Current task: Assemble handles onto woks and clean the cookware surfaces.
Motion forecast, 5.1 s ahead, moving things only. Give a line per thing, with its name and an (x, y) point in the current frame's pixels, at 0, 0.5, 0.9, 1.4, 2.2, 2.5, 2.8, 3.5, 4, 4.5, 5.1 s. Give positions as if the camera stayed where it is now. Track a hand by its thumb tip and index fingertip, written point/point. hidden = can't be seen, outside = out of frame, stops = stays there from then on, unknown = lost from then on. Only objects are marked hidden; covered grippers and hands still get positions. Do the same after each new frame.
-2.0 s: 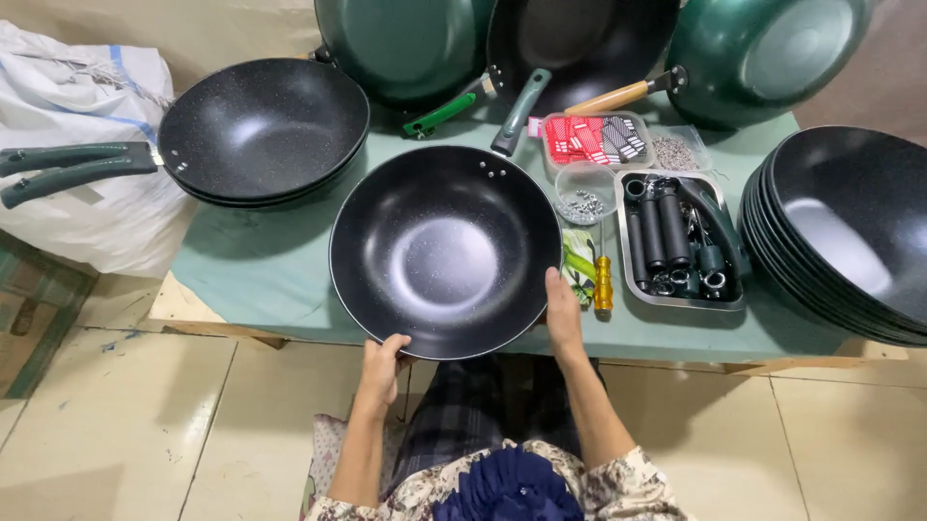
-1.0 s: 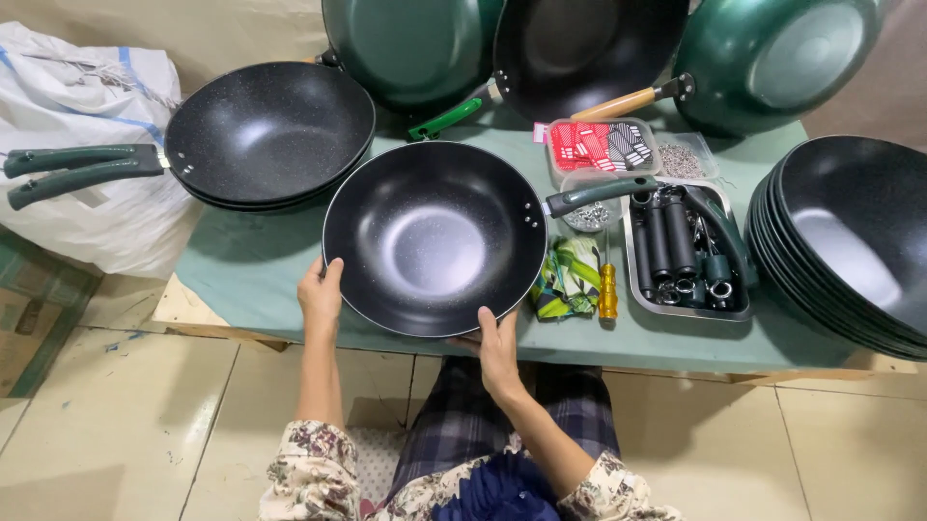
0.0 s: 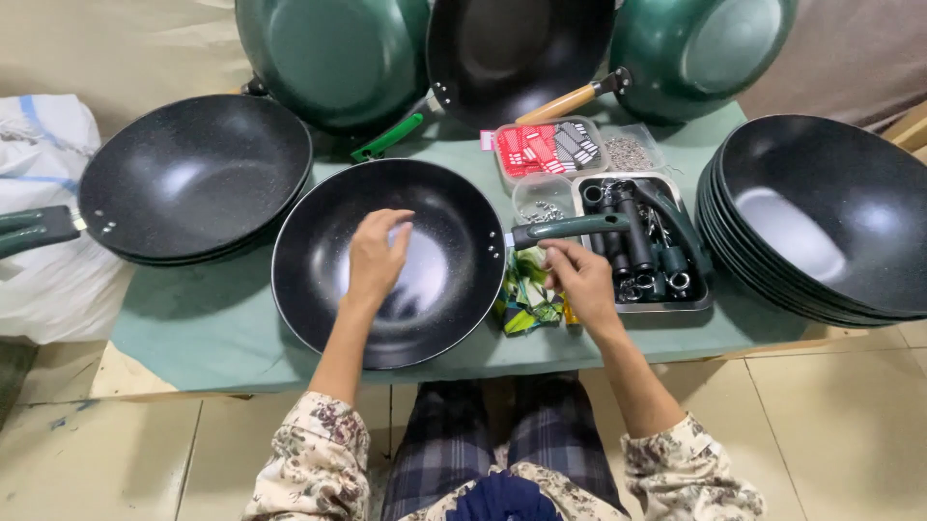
black and white striped tag: hidden hidden hidden hidden hidden hidden hidden (585, 137) (583, 137) (590, 131) (554, 196)
small metal ball chain: hidden hidden hidden hidden hidden hidden hidden hidden hidden (645, 111) (602, 145)
left hand: (406, 224)/(412, 213) (536, 184)/(539, 180) (558, 176)/(559, 172) (585, 171)/(583, 157) (577, 154)/(576, 157) (575, 156)/(574, 158) (574, 158)/(572, 158) (584, 123)/(582, 122) (584, 133)/(586, 132) (573, 119)/(577, 116) (521, 182)/(524, 177)
right hand: (550, 251)/(541, 243) (616, 161)/(607, 156) (634, 162)/(625, 161) (628, 172)/(630, 172) (668, 159)/(662, 147) (664, 173)/(660, 173) (665, 174)/(664, 174) (657, 123)/(651, 111) (663, 168)/(662, 172) (655, 109)/(652, 102) (621, 142)/(611, 137)

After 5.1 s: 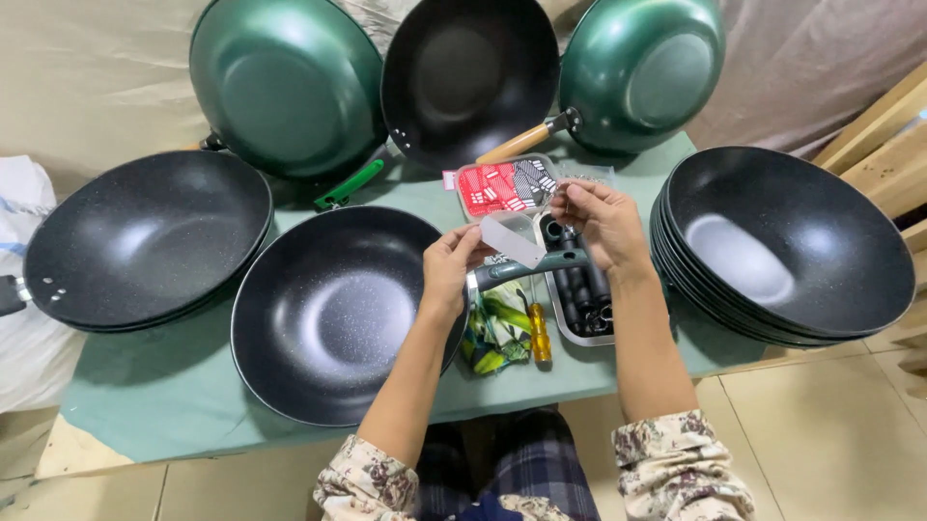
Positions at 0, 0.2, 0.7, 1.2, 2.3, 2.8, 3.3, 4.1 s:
black and white striped tag: (511, 242) (529, 222) (541, 182) (530, 186) (539, 194) (535, 215) (526, 300) (523, 331)
small metal ball chain: (552, 192) (580, 174) (605, 177) (590, 178) (613, 140) (560, 236) (580, 301) (585, 357)
left hand: (477, 230)/(481, 224) (499, 206)/(503, 202) (523, 169)/(524, 165) (514, 172)/(516, 170) (518, 183)/(519, 182) (507, 204)/(509, 200) (494, 293)/(497, 284) (508, 319)/(512, 314)
right hand: (569, 189)/(560, 184) (598, 156)/(591, 154) (608, 179)/(604, 169) (593, 177)/(591, 179) (619, 133)/(619, 128) (570, 226)/(564, 224) (595, 287)/(589, 282) (602, 355)/(594, 347)

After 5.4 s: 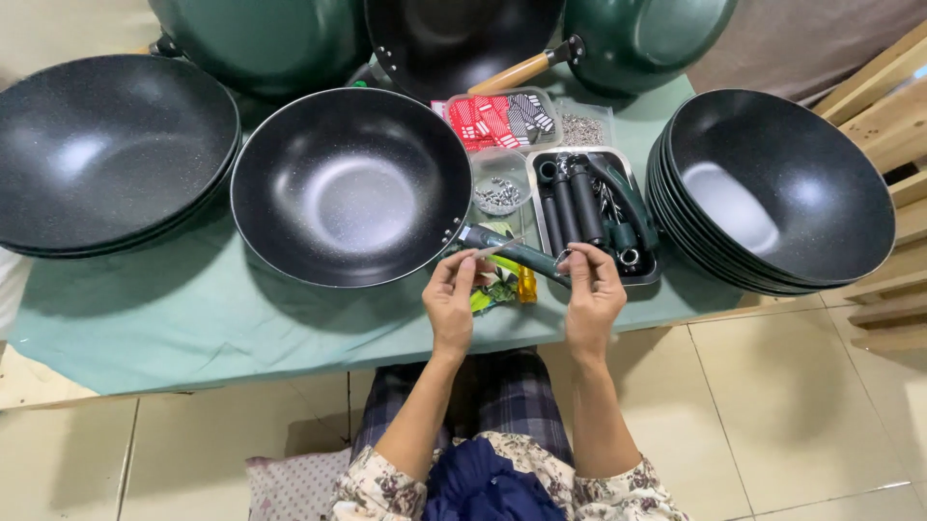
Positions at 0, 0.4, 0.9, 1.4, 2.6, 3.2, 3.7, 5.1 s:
black and white striped tag: (484, 253) (507, 307) (508, 328) (500, 340) (497, 359) (498, 358) (500, 359) (490, 378)
small metal ball chain: (561, 262) hidden hidden hidden (498, 331) (498, 332) (504, 336) (486, 338)
left hand: (469, 260)/(476, 250) (500, 344)/(504, 336) (484, 340)/(486, 326) (489, 317)/(495, 322) (489, 320)/(504, 315) (493, 326)/(501, 332) (495, 332)/(502, 338) (486, 331)/(493, 329)
right hand: (579, 252)/(572, 246) (528, 291)/(521, 282) (526, 309)/(519, 310) (512, 325)/(506, 326) (516, 326)/(503, 308) (512, 333)/(494, 320) (511, 331)/(501, 317) (493, 348)/(496, 342)

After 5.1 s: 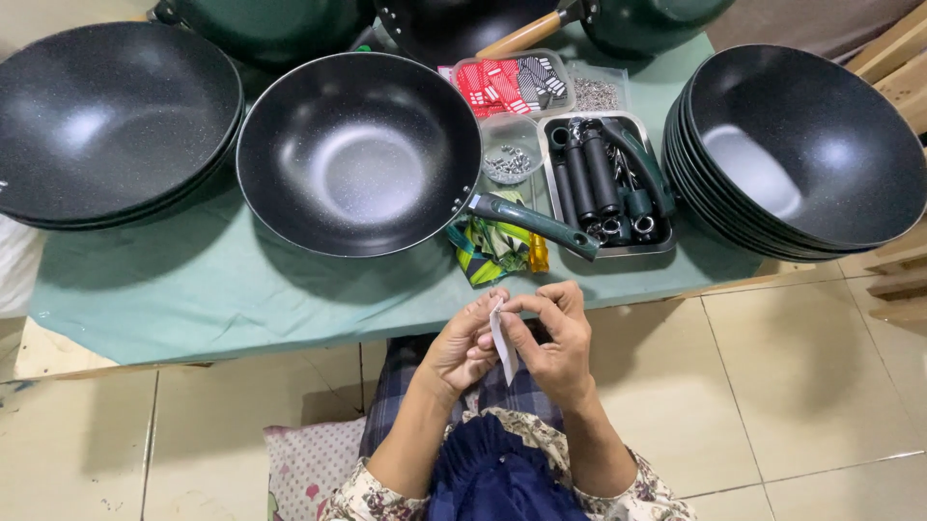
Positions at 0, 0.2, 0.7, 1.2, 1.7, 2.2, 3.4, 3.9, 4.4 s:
black and white striped tag: (503, 344) (505, 342) (513, 314) (519, 295) (544, 277) (547, 293) (483, 265) (487, 269) (488, 261)
small metal ball chain: (498, 305) (501, 306) (513, 303) (518, 286) (523, 268) (547, 291) (539, 274) (546, 270) (557, 259)
left hand: (498, 299)/(505, 297) (500, 302)/(503, 300) (503, 314)/(510, 299) (516, 291)/(514, 285) (517, 263)/(517, 261) (547, 293)/(546, 291) (534, 271)/(533, 268) (542, 269)/(541, 266) (553, 253)/(553, 249)
right hand: (506, 314)/(509, 307) (506, 312)/(509, 307) (517, 306)/(518, 300) (527, 294)/(523, 285) (561, 282)/(559, 279) (576, 267)/(579, 258) (562, 263)/(570, 262) (567, 252)/(590, 244) (565, 269)/(585, 234)

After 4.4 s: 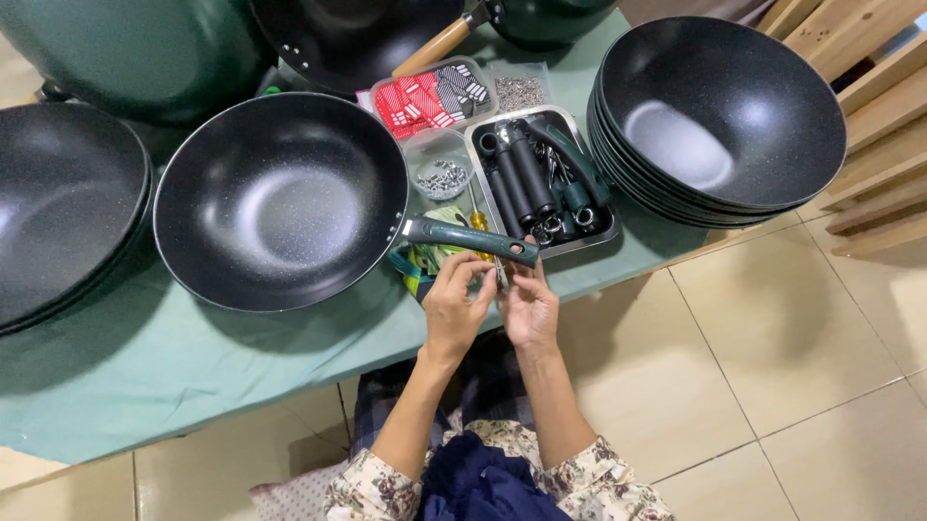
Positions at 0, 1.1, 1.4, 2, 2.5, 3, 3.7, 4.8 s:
black and white striped tag: (426, 291) hidden hidden hidden (507, 291) (520, 290) hidden (504, 277)
small metal ball chain: (501, 272) hidden hidden hidden hidden (527, 273) (514, 267) (507, 261)
left hand: (490, 271)/(490, 267) (521, 273)/(519, 273) (516, 270)/(515, 273) (523, 280)/(523, 280) (520, 275)/(519, 275) (517, 278)/(517, 278) (512, 277)/(512, 274) (498, 266)/(496, 246)
right hand: (515, 278)/(529, 238) (530, 285)/(521, 242) (523, 286)/(526, 241) (528, 284)/(526, 238) (529, 280)/(522, 241) (544, 283)/(556, 251) (512, 265)/(512, 253) (514, 262)/(510, 263)

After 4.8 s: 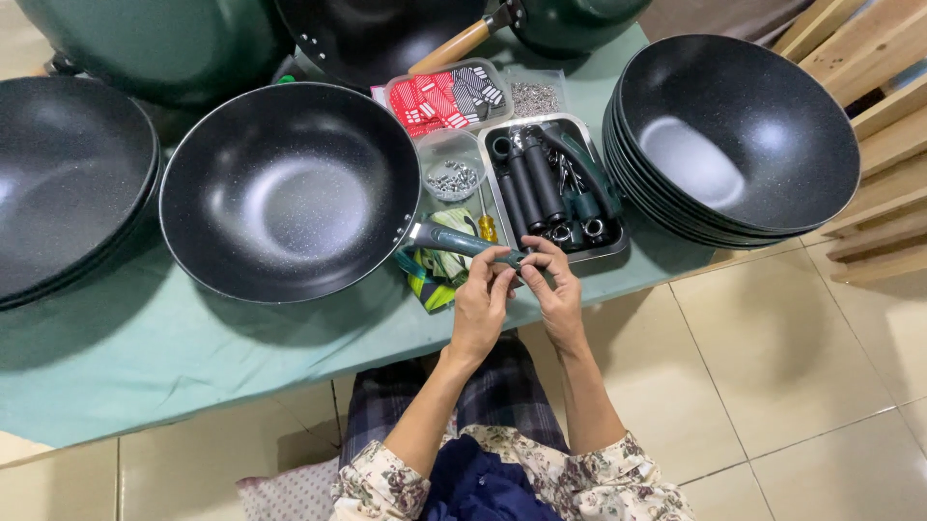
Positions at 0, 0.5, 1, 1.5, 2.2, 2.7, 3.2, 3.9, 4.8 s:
left hand: (508, 271)/(507, 250) (518, 268)/(521, 234) (521, 274)/(524, 259) (517, 272)/(517, 264) (510, 268)/(506, 266) stops

